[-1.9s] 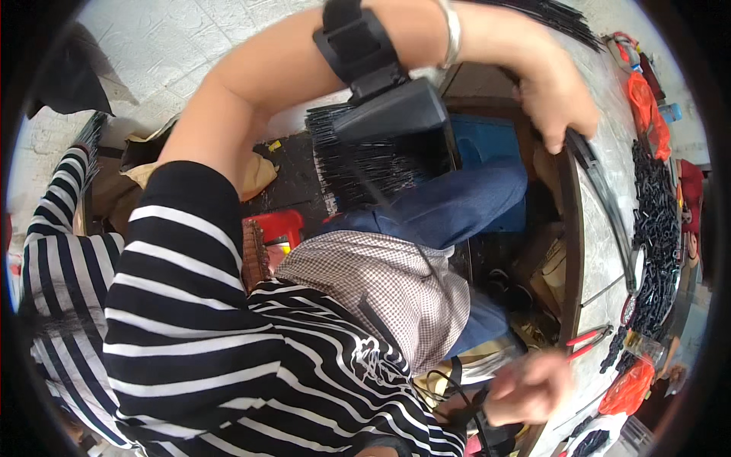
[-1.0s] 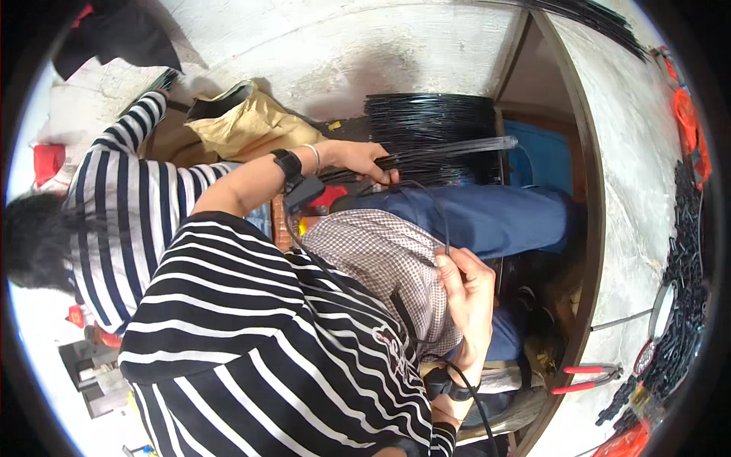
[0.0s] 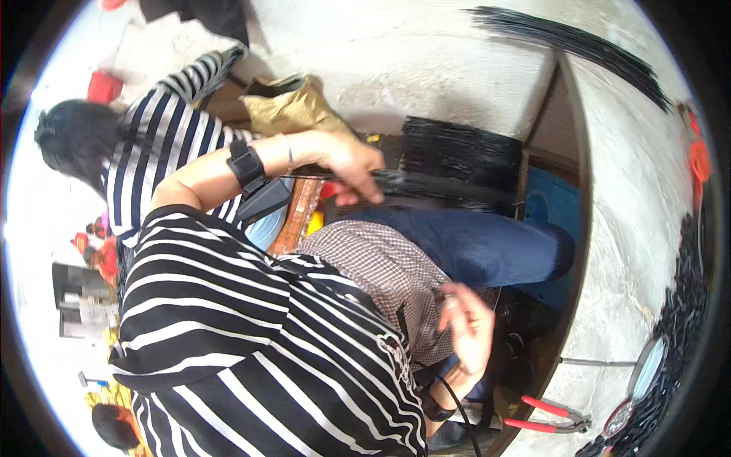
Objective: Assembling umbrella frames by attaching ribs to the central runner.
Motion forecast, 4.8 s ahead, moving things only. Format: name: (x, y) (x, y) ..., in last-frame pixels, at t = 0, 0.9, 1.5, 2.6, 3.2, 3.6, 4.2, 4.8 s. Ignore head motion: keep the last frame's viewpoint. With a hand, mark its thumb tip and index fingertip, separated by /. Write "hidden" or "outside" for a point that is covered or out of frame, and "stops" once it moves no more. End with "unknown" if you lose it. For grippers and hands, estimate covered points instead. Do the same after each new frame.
assembled black umbrella frame: (397, 181) (455, 155) (459, 142) hidden hidden hidden hidden hidden
left hand: (379, 200)/(360, 197) (439, 156)/(432, 147) (453, 149)/(449, 137) (390, 190)/(398, 204) (500, 98)/(493, 111) outside/(492, 18) (454, 42)/(461, 51) (463, 174)/(467, 178)
right hand: (452, 308)/(448, 291) (430, 311)/(430, 295) (432, 284)/(434, 274) (474, 270)/(485, 267) (323, 277)/(333, 269) (324, 244)/(334, 247) (334, 287)/(331, 277) outside

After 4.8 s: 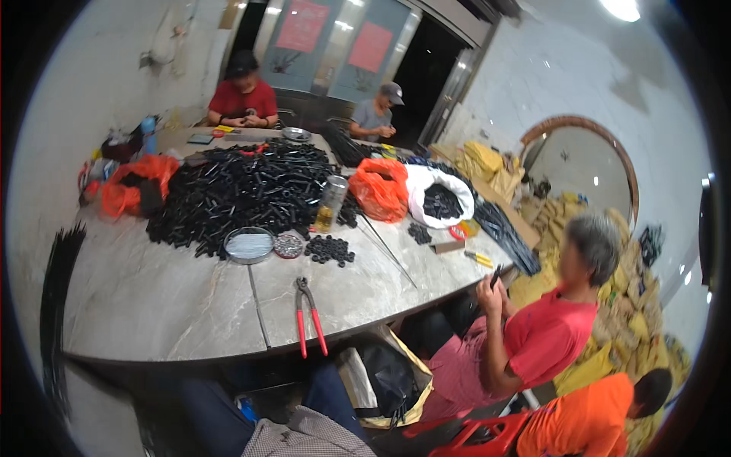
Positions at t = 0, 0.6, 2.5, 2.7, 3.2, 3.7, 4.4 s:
left hand: (192, 454)/(193, 449) outside (315, 384)/(314, 377) (359, 376)/(357, 367) (244, 442)/(243, 433) (414, 388)/(411, 385) (96, 394)/(82, 381)
right hand: (459, 364)/(451, 368) (447, 392)/(439, 393) unknown

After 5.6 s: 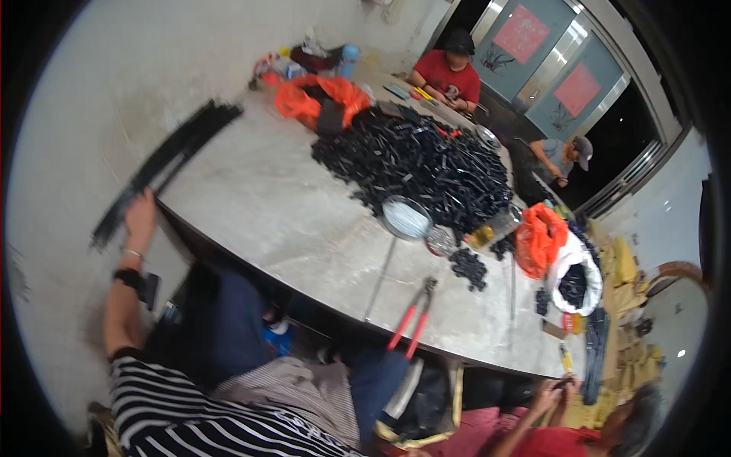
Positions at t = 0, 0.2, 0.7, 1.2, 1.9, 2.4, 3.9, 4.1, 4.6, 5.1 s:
bunch of black umbrella ribs: (171, 174) (177, 178) (186, 184) (213, 218) (230, 231) (233, 239) (238, 226) (237, 231) (248, 218) (242, 214)
single black umbrella rib: hidden hidden hidden hidden hidden hidden (224, 235) (215, 226) (178, 167) (190, 158)
left hand: (146, 205)/(145, 194) (159, 212)/(151, 189) (172, 201)/(172, 208) (220, 236)/(218, 242) (228, 255)/(229, 261) (236, 257)/(235, 261) (224, 252)/(227, 256) (213, 252)/(214, 255) (156, 202)/(151, 195) (200, 156)/(188, 132)
right hand: (416, 450)/(412, 448) (404, 389)/(399, 393) (271, 331)/(267, 334) (256, 282)/(249, 287) (232, 265)/(228, 275) (240, 267)/(238, 273) (231, 268)/(229, 272) (234, 268)/(232, 273) (244, 260)/(239, 265) (248, 265)/(236, 275)

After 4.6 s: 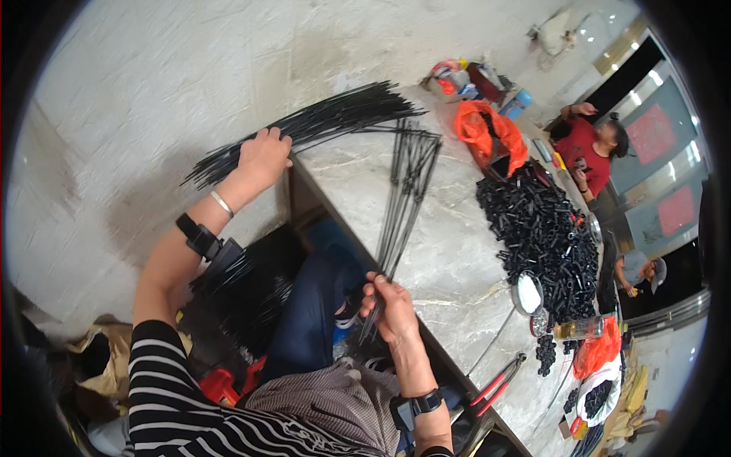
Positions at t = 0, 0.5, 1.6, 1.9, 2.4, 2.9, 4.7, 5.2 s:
bunch of black umbrella ribs: (396, 234) (387, 225) (513, 344) (506, 352) (463, 346) (478, 368) (502, 389) (485, 415)
left hand: (285, 165)/(281, 154) (349, 135)/(342, 103) (462, 360)/(466, 360) (479, 399)/(468, 405) (475, 370)/(475, 376) (470, 384)/(470, 395) (491, 420)/(497, 416) (467, 406)/(513, 349)
right hand: (376, 275)/(366, 276) (376, 281)/(356, 283) (467, 402)/(447, 392) (453, 426)/(432, 415) (498, 448)/(488, 437) (500, 455)/(493, 441) (464, 443)/(457, 431) outside

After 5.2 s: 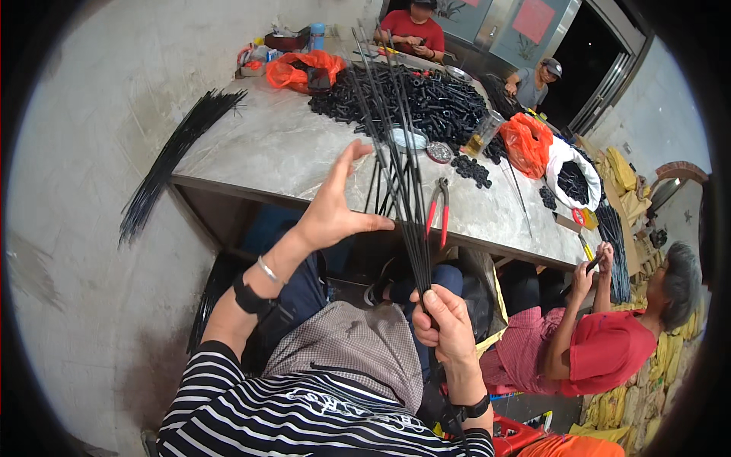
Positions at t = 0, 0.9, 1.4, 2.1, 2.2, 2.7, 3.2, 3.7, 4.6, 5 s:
bunch of black umbrella ribs: (411, 217) (385, 252) (361, 224) (356, 221) (353, 223) (356, 220) (362, 215) (364, 211) (362, 218) (362, 223)
left hand: (385, 220)/(355, 141) (401, 276)/(407, 277) (355, 228)/(378, 206) (364, 238)/(361, 232) (362, 239)/(359, 234) (361, 240)/(382, 234) (365, 234)/(394, 233) (360, 238)/(393, 236) (354, 237)/(388, 240) (354, 236)/(386, 240)
right hand: (428, 294)/(412, 300) (416, 322)/(397, 320) (365, 268)/(357, 270) (349, 256)/(342, 256) (347, 257)/(341, 259) (349, 256)/(342, 253) (405, 203)/(402, 204) (382, 189)/(375, 177) (410, 144)/(411, 143) (403, 166)/(402, 165)

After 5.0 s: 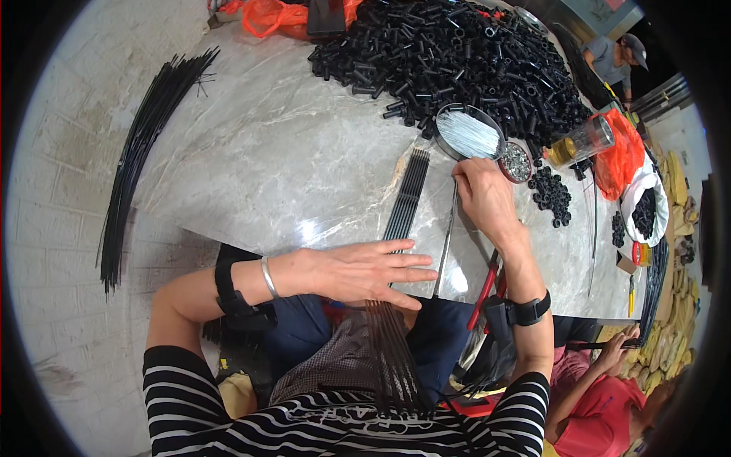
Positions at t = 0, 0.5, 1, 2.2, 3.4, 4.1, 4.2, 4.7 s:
bunch of black umbrella ribs: (388, 274) (361, 286) (361, 287) (360, 286) (356, 282) (357, 284) stops
thin metal wire: (448, 171) (427, 161) (424, 161) (424, 162) (421, 162) (415, 157) (410, 157) (405, 155)
left hand: (376, 291)/(419, 309) (363, 299)/(395, 308) (362, 299)/(397, 308) (364, 301)/(398, 309) (364, 302)/(393, 307) stops
right hand: (462, 178)/(461, 174) (448, 175)/(445, 169) (446, 172)/(442, 165) (450, 174)/(442, 164) (442, 170)/(438, 165) (436, 167)/(429, 160) (432, 168)/(426, 159) (427, 163)/(422, 157)

